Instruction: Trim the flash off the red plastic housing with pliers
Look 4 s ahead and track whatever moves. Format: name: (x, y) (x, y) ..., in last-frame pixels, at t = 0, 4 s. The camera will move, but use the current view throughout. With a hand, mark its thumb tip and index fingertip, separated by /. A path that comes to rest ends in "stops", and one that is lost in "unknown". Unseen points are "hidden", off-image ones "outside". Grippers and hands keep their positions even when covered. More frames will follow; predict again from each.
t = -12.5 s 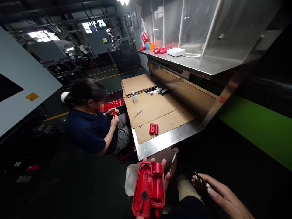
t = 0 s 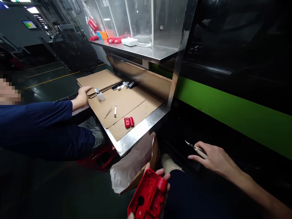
red plastic housing: (148, 196) (135, 186)
left hand: (134, 193)/(149, 167) (95, 208)/(130, 156)
right hand: (190, 155)/(198, 154) (193, 148)/(201, 150)

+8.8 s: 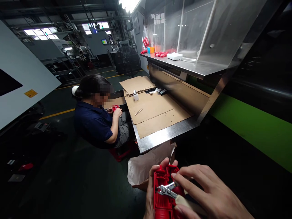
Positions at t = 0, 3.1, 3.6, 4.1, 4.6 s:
red plastic housing: (166, 192) hidden hidden (173, 198) (168, 188)
cream-handled cutting pliers: (176, 196) (197, 183) (212, 213) (225, 177) (208, 177)
right hand: (180, 200)/(174, 177) (189, 183)/(191, 187) (198, 205)/(199, 214) (234, 187)/(224, 180) (208, 182)/(201, 169)

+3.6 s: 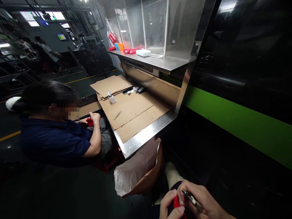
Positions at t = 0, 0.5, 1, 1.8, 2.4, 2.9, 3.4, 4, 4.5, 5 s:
red plastic housing: hidden (159, 200) (150, 193) (143, 203) (149, 201) hidden hidden (132, 191) (134, 188) (155, 203)
cream-handled cutting pliers: (193, 200) (201, 160) (185, 168) (151, 215) (154, 211) (166, 209) (199, 166) (195, 163) (186, 159) (168, 212)
right hand: (180, 199)/(183, 205) (208, 166)/(201, 162) (186, 173)/(180, 162) outside/(147, 196) (156, 213)/(154, 204) outside/(158, 202) (186, 164)/(187, 163) (191, 165)/(195, 164) (187, 165)/(183, 159) outside/(158, 187)

